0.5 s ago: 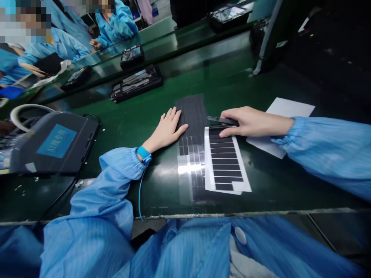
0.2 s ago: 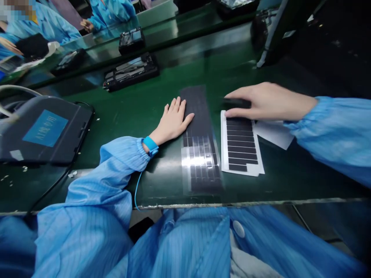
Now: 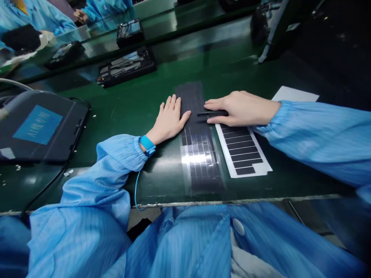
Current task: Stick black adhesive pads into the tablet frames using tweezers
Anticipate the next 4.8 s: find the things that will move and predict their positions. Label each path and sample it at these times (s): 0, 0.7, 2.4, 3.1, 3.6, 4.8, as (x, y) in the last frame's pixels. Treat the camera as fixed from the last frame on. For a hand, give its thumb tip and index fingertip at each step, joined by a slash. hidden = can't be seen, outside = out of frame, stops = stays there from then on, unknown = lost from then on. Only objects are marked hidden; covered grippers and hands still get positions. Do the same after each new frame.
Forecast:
black tweezers: (214, 114) (232, 108) hidden outside hidden (306, 79)
white sheet of black adhesive pads: (242, 148) (240, 143) (232, 149) (226, 149) stops
black tablet frame in tray: (263, 22) (263, 22) hidden (291, 97) (272, 121) (272, 121)
left hand: (190, 113)/(179, 98) (183, 114)/(173, 100) (221, 134)/(229, 117) (211, 135)/(218, 127) (229, 162)/(231, 145) (231, 124)/(222, 126)
right hand: (204, 124)/(200, 113) (223, 121)/(221, 112) unknown

